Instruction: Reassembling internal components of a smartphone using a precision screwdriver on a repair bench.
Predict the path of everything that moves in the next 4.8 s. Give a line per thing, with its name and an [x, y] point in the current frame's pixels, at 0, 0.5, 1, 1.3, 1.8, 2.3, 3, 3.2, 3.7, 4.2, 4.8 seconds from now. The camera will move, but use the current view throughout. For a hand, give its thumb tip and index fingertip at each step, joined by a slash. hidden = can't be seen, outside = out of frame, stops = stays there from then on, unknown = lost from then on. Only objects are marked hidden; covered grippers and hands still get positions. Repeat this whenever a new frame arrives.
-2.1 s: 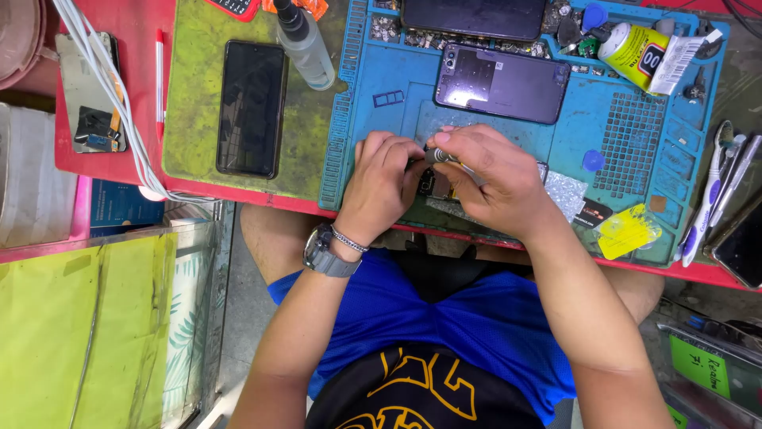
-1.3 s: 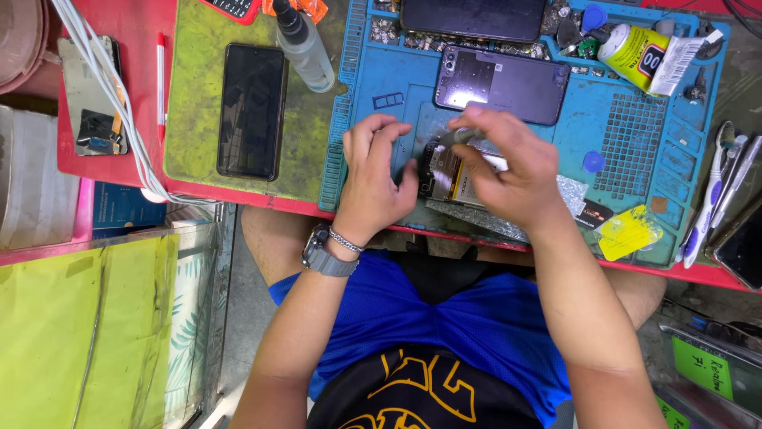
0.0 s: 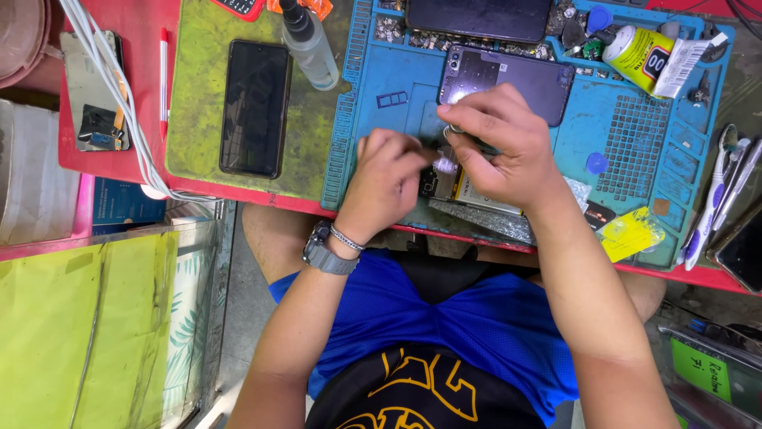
silver precision screwdriver: [451, 132] [442, 133] [444, 125] [443, 127] [456, 132] [440, 147] [438, 148] [477, 127] [500, 128] [477, 143] [475, 135]
left hand: [414, 165]/[434, 165] [414, 176]/[442, 181] [416, 179]/[425, 190] [415, 180]/[427, 189] [418, 160]/[426, 140] [417, 157]/[420, 136] [416, 159]/[422, 133] [407, 151]/[407, 138] [406, 145]/[405, 150] [421, 169]/[442, 167] [422, 167]/[449, 177]
right hand: [450, 128]/[437, 110] [435, 133]/[420, 115] [436, 132]/[425, 107] [435, 133]/[426, 109] [449, 141]/[466, 98] [435, 150]/[437, 125] [434, 153]/[435, 127] [471, 131]/[487, 94] [487, 135]/[505, 100] [479, 135]/[484, 110] [460, 140]/[465, 117]

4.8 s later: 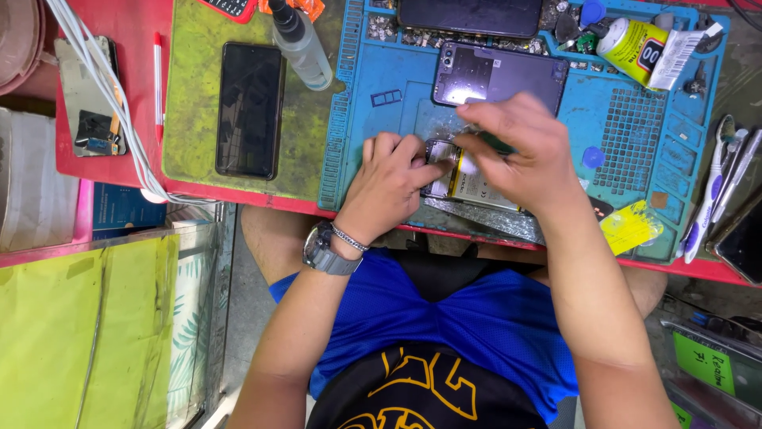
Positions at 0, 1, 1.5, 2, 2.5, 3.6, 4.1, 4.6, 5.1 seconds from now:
silver precision screwdriver: [468, 131] [463, 134] [459, 136] [471, 135] [446, 143] [476, 152] [482, 143] [474, 148] [453, 158]
left hand: [417, 165]/[444, 174] [417, 168]/[442, 175] [415, 170]/[445, 174] [420, 161]/[430, 142] [416, 159]/[420, 136] [393, 148]/[397, 142] [436, 175]/[437, 152] [427, 165]/[427, 160] [428, 166]/[425, 163]
right hand: [454, 137]/[457, 113] [456, 140]/[451, 117] [458, 141]/[448, 120] [461, 147]/[488, 101] [435, 154]/[448, 119] [467, 159]/[478, 126] [477, 156]/[516, 108] [468, 160]/[505, 115] [448, 167]/[470, 131]

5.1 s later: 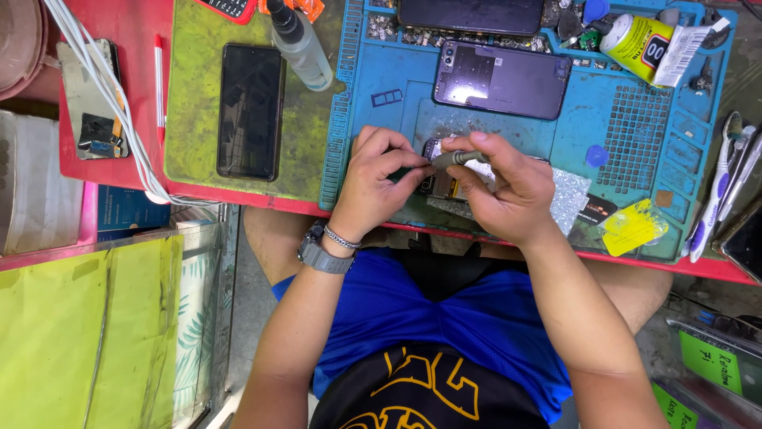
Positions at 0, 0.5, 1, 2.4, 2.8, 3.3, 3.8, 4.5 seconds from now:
silver precision screwdriver: [454, 158] [498, 141] [487, 151] [459, 163] [457, 161] [458, 163] [474, 155] [459, 158]
left hand: [429, 166]/[425, 163] [406, 152]/[404, 145] [403, 144]/[401, 152] [418, 169]/[432, 185] [420, 171]/[430, 189] [423, 168]/[433, 186] [423, 171]/[440, 168] [426, 171]/[437, 157]
right hand: [448, 167]/[470, 131] [494, 151]/[521, 110] [479, 157]/[496, 122] [457, 167]/[445, 151] [448, 169]/[440, 146] [460, 169]/[446, 147] [464, 162]/[469, 137] [449, 169]/[471, 134]

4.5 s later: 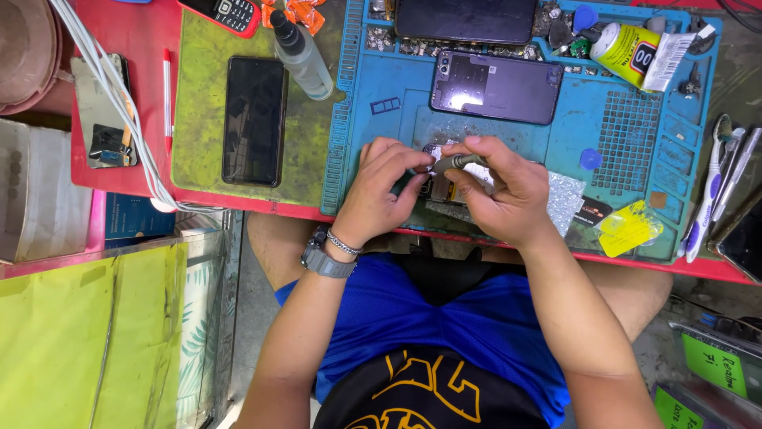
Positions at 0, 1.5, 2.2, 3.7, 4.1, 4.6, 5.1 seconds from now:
silver precision screwdriver: [455, 162] [474, 188] [446, 199] [428, 205] [448, 199] [452, 159] [444, 158]
left hand: [424, 175]/[434, 161] [418, 170]/[423, 168] [425, 176]/[433, 197] [424, 176]/[428, 197] [421, 178]/[435, 192] [422, 173]/[424, 149] [419, 169]/[422, 147]
right hand: [446, 173]/[466, 138] [465, 195]/[482, 166] [447, 207]/[438, 205] [437, 214]/[422, 214] [452, 201]/[446, 188] [452, 170]/[472, 129] [440, 167]/[452, 132]

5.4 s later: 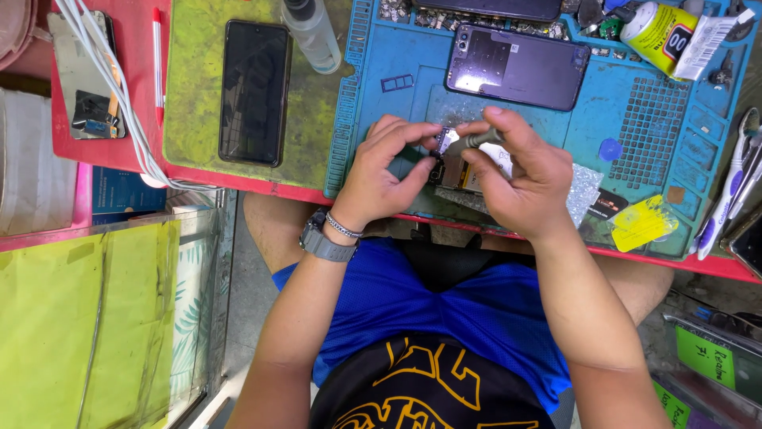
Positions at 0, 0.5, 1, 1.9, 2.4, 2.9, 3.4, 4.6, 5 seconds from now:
silver precision screwdriver: [472, 141] [481, 166] [462, 172] [489, 157] [470, 166] [479, 161] [474, 161] [442, 186] [432, 192]
left hand: [435, 157]/[441, 129] [442, 166]/[449, 148] [446, 167]/[451, 152] [447, 171]/[446, 169] [444, 171]/[445, 169] [448, 173]/[441, 167] [446, 173]/[445, 166] [449, 173]/[447, 159] [448, 172]/[447, 157]
right hand: [470, 152]/[489, 112] [476, 176]/[495, 136] [456, 179]/[461, 147] [484, 166]/[520, 127] [464, 173]/[481, 142] [477, 171]/[505, 134] [474, 169]/[496, 132] [440, 190]/[430, 186] [435, 194]/[416, 191]

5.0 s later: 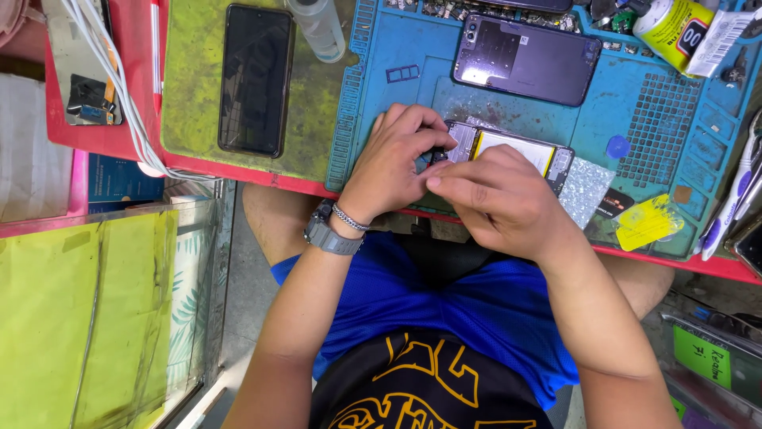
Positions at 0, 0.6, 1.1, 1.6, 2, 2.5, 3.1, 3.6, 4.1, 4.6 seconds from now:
silver precision screwdriver: [438, 185] hidden hidden [572, 66] [548, 54] [519, 99] [501, 111] [507, 113] [507, 112] [497, 116]
left hand: [452, 165]/[452, 149] [454, 169]/[454, 148] [448, 173]/[453, 149] [453, 165]/[454, 136] [447, 150]/[451, 131] [450, 145]/[447, 116] [448, 146]/[448, 135] stops
right hand: [441, 187]/[422, 183] [439, 193]/[412, 191] [435, 190]/[411, 188] [561, 71]/[609, 29] [534, 62]/[572, 17] [510, 105]/[558, 59] [493, 116]/[535, 72] [500, 118]/[542, 75] [498, 118]/[541, 75] [489, 126]/[524, 86]

